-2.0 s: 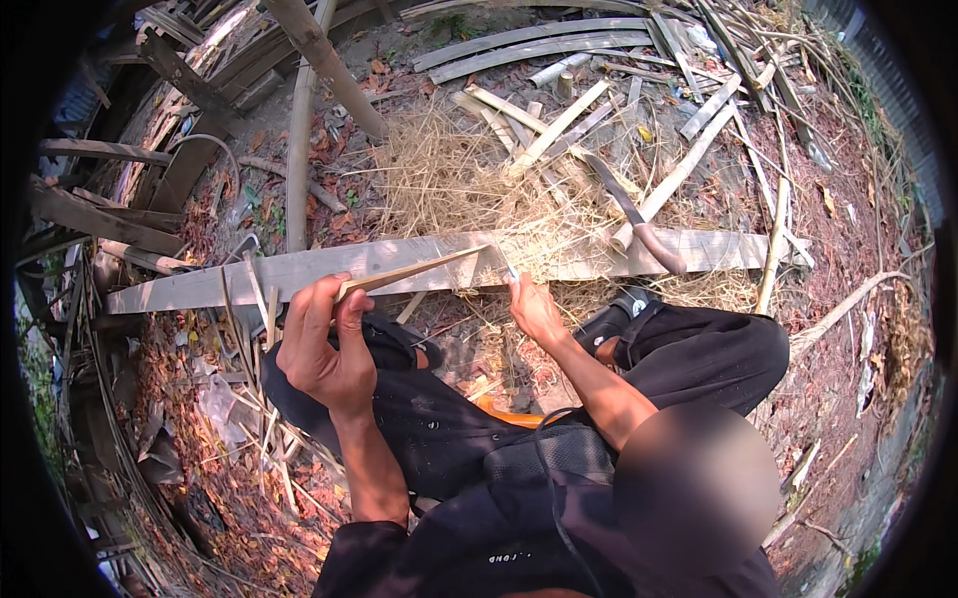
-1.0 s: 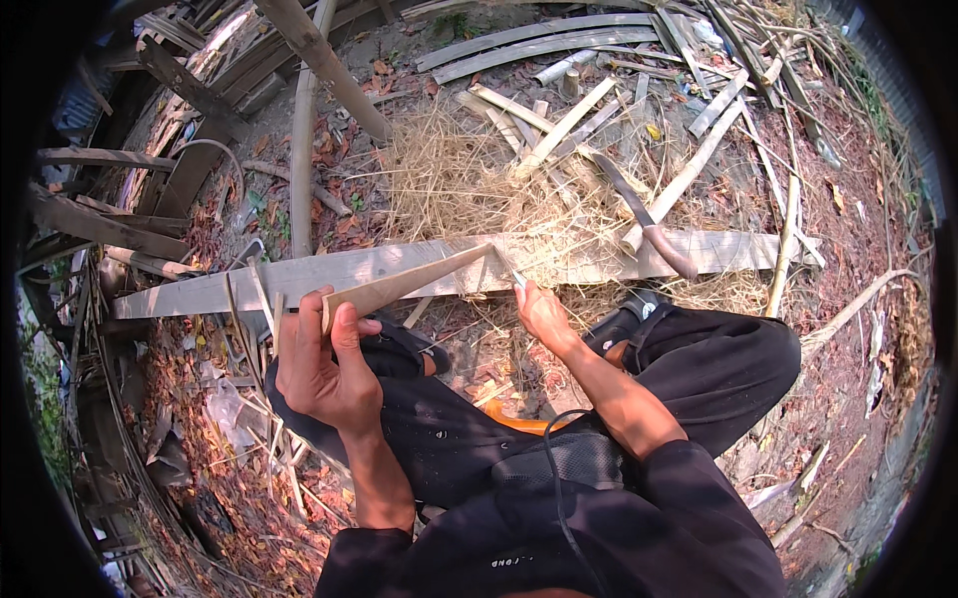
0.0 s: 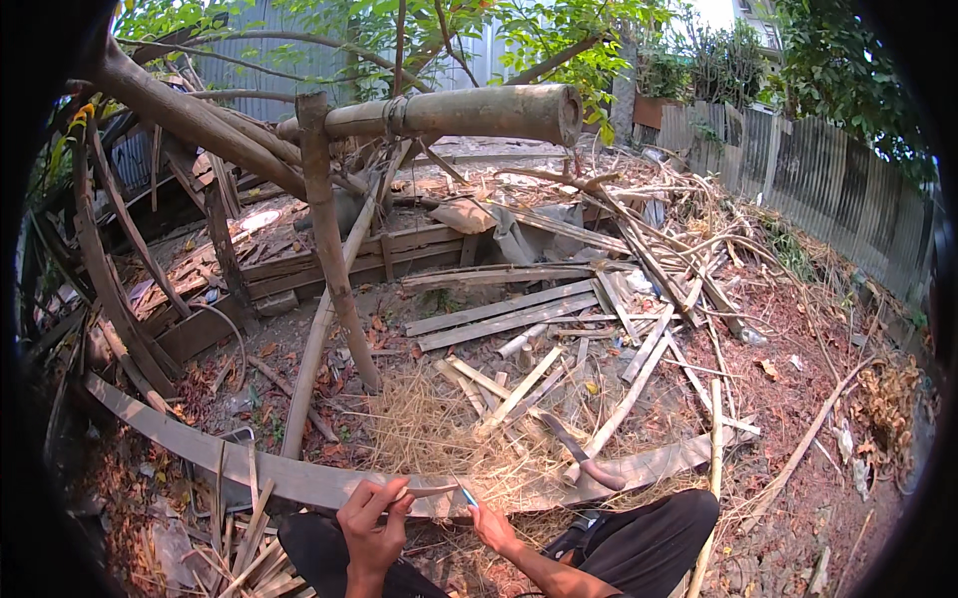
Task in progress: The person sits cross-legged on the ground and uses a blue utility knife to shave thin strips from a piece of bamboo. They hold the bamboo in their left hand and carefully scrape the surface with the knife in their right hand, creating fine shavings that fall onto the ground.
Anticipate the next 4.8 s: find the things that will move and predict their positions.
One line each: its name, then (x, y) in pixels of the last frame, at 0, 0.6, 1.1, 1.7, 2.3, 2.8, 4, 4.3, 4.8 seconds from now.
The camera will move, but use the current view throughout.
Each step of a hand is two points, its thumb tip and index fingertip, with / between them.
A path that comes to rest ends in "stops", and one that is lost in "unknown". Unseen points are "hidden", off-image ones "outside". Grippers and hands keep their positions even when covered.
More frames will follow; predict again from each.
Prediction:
flat bamboo strip: (428, 490) (397, 498) (394, 492) (385, 491) (377, 491) (383, 492) (406, 485) stops
blue utility knife: (469, 496) (446, 499) (466, 512) (462, 509) (454, 501) (420, 506) (459, 504) (445, 503) (458, 508)
left hand: (393, 498)/(391, 483) (370, 501)/(368, 486) (360, 495)/(355, 480) (344, 490)/(338, 476) (342, 489)/(334, 476) (352, 492)/(346, 475) (376, 493)/(369, 475) (364, 495)/(357, 476) (365, 492)/(358, 475)
right hand: (460, 509)/(467, 510) (454, 512)/(461, 515) (465, 520)/(475, 522) (457, 518)/(467, 522) (456, 513)/(465, 522) (427, 520)/(439, 525) (454, 513)/(461, 520) (445, 513)/(453, 519) (460, 515)/(468, 521)

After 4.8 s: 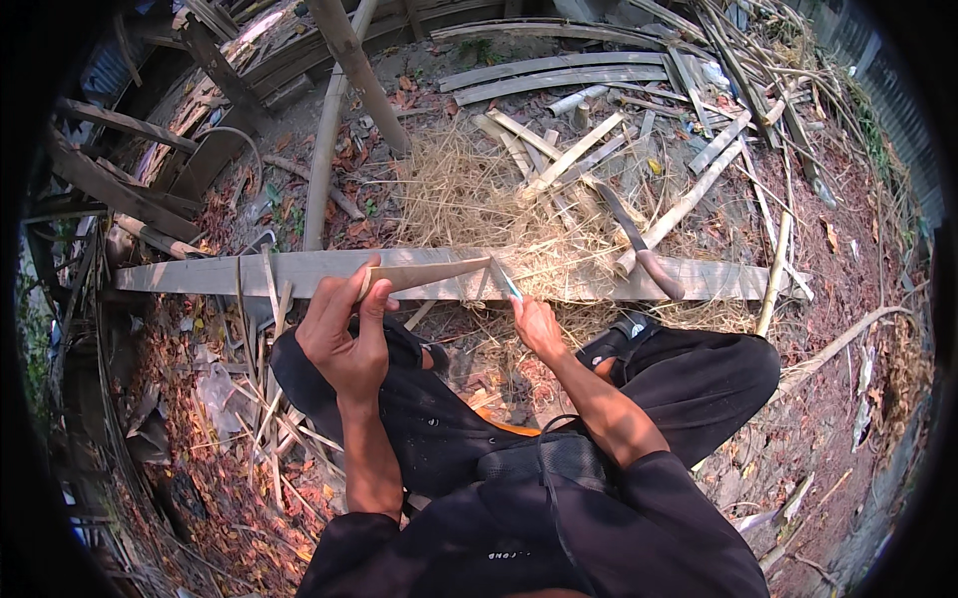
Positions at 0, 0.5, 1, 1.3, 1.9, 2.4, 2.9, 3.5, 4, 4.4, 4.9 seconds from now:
flat bamboo strip: (428, 274) (408, 273) (417, 271) (420, 271) (414, 267) (432, 271) (428, 270) (430, 270) (439, 267) (441, 268) (431, 262)
blue utility knife: (512, 289) (467, 266) (476, 302) (478, 296) (471, 287) (467, 297) (494, 295) (486, 290) (506, 291) (513, 299) (500, 279)
left hand: (379, 281)/(370, 256) (358, 286)/(339, 268) (363, 290)/(338, 290) (369, 290)/(344, 295) (364, 282)/(341, 279) (388, 292)/(367, 286) (384, 291)/(363, 285) (381, 289)/(365, 280) (391, 283)/(374, 273) (389, 287)/(369, 279) (370, 286)/(355, 272)
right hand: (513, 298)/(522, 306) (475, 285)/(485, 301) (474, 322)/(492, 332) (479, 315)/(493, 326) (475, 304)/(486, 311) (472, 311)/(482, 320) (494, 309)/(502, 320) (487, 307)/(496, 310) (508, 300)/(515, 312) (515, 308)/(524, 320) (508, 295)/(512, 307)

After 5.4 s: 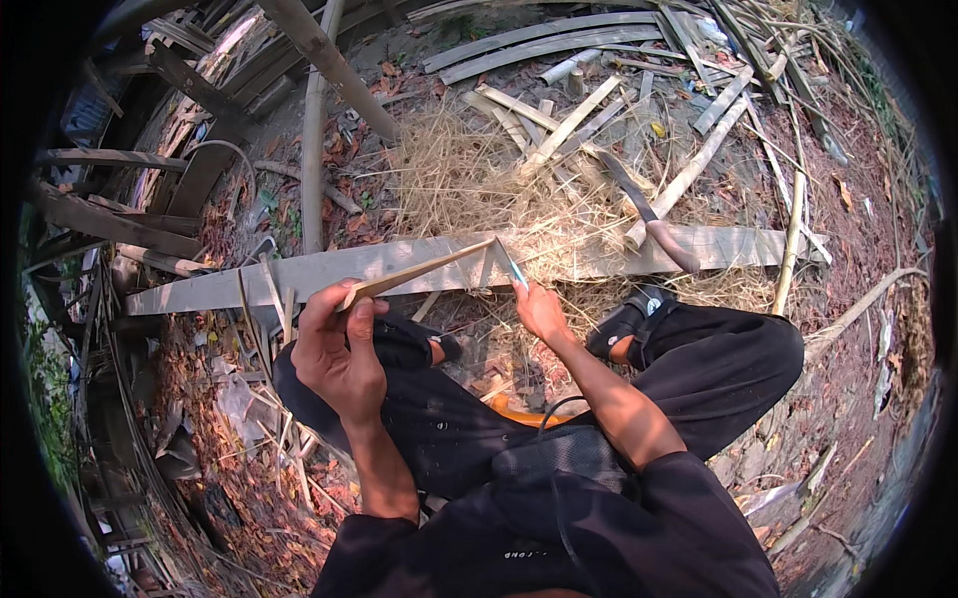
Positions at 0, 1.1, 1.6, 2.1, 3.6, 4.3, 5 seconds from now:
flat bamboo strip: (421, 269) (417, 278) (425, 282) (427, 281) (428, 276) (444, 277) (423, 268)
blue utility knife: (516, 272) (432, 322) (507, 303) (507, 297) (451, 304) (459, 285) (466, 279)
left hand: (359, 306)/(341, 286) (352, 308)/(341, 299) (377, 309)/(360, 302) (380, 311)/(367, 304) (384, 314)/(381, 302) (389, 311)/(386, 300) (359, 304)/(355, 288)
right hand: (514, 281)/(523, 291) (446, 344)/(466, 340) (506, 320)/(522, 326) (498, 318)/(513, 317) (461, 322)/(476, 352) (466, 299)/(484, 321) (474, 289)/(490, 314)

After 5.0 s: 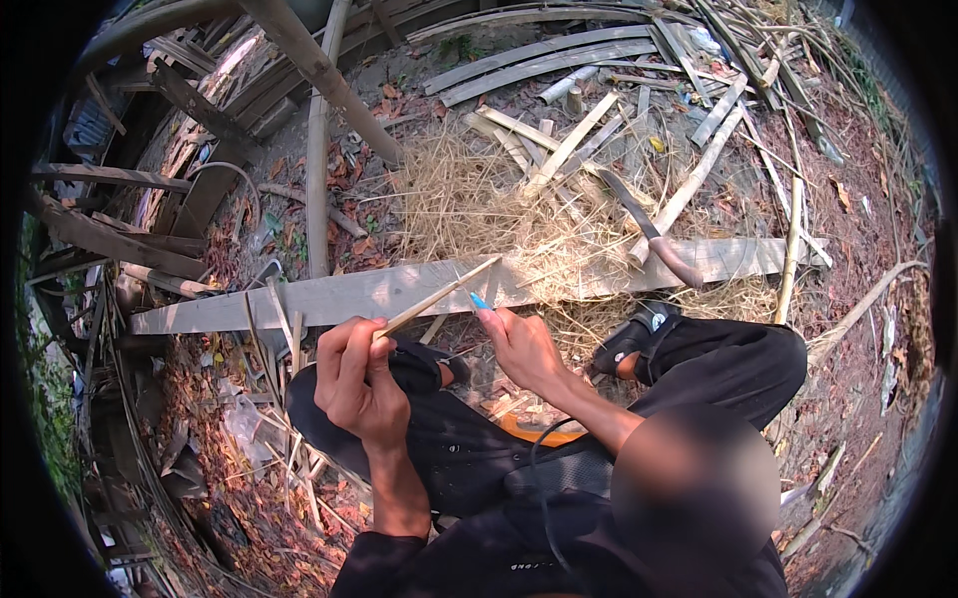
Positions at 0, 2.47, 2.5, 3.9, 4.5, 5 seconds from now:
flat bamboo strip: (439, 295) (457, 316) (455, 315) (444, 320) (445, 313) (450, 315)
blue utility knife: (477, 302) (506, 307) (509, 304) (477, 320) (527, 310) (529, 311)
left hand: (377, 331)/(373, 315) (390, 333)/(379, 335) (394, 335)/(382, 337) (372, 334)/(362, 338) (367, 321)/(364, 324) (382, 332)/(377, 332)
right hand: (485, 311)/(501, 335) (502, 318)/(516, 328) (506, 318)/(519, 328) (474, 326)/(493, 342) (528, 317)/(541, 333) (527, 317)/(539, 332)

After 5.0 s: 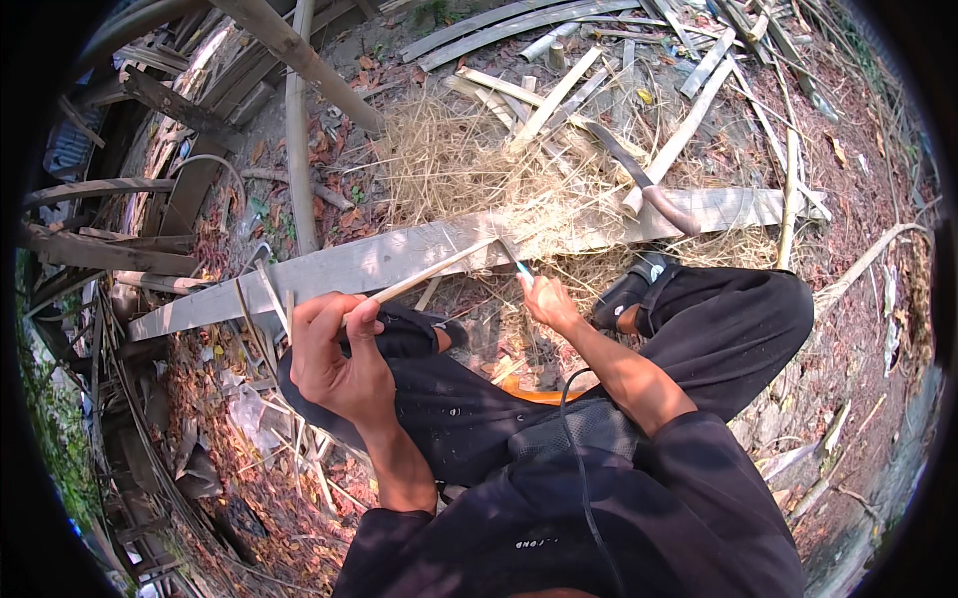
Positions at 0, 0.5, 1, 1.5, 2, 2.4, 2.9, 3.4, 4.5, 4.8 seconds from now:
blue utility knife: (521, 268) (494, 277) (510, 265) (520, 262) (444, 312) (520, 283) (533, 298) (489, 288) (472, 288) (468, 298)
left hand: (361, 295)/(356, 296) (349, 299)/(345, 298) (362, 286)/(361, 284) (338, 286)/(335, 279) (348, 302)/(345, 287) (361, 293)/(358, 278) (368, 304)/(360, 292) (357, 303)/(353, 293) (362, 300)/(360, 288) (371, 302)/(368, 290)
right hand: (519, 274)/(533, 290) (487, 283)/(502, 298) (514, 290)/(511, 270) (517, 269)/(525, 267) (445, 333)/(464, 328) (512, 283)/(524, 295) (520, 301)/(533, 312) (485, 304)/(504, 318) (477, 299)/(495, 314) (475, 306)/(493, 323)

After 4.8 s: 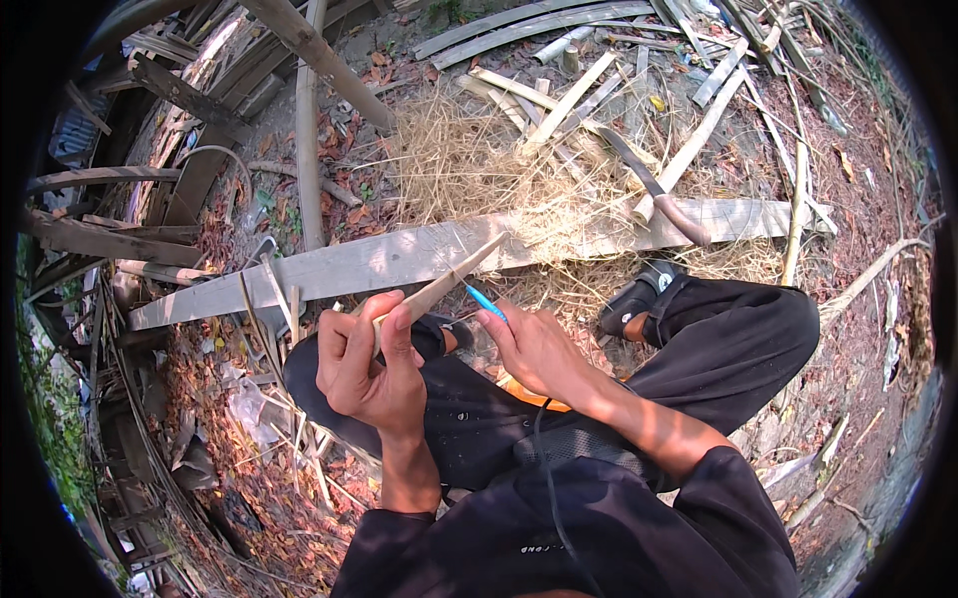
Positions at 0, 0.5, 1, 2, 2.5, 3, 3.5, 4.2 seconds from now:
blue utility knife: (482, 300) (502, 306) (498, 308) (516, 286) (498, 270) (501, 283) (520, 273) (513, 296)
left hand: (387, 304)/(384, 291) (407, 309)/(385, 287) (416, 315)/(384, 310) (384, 291)/(368, 297) (399, 294)/(381, 297) (402, 292)/(379, 295) (392, 296)/(377, 291) (396, 304)/(382, 296)
right hand: (490, 310)/(505, 327) (501, 317)/(515, 330) (494, 325)/(509, 340) (517, 293)/(535, 304) (495, 283)/(510, 286) (504, 294)/(519, 305) (521, 288)/(534, 302) (505, 310)/(523, 322)

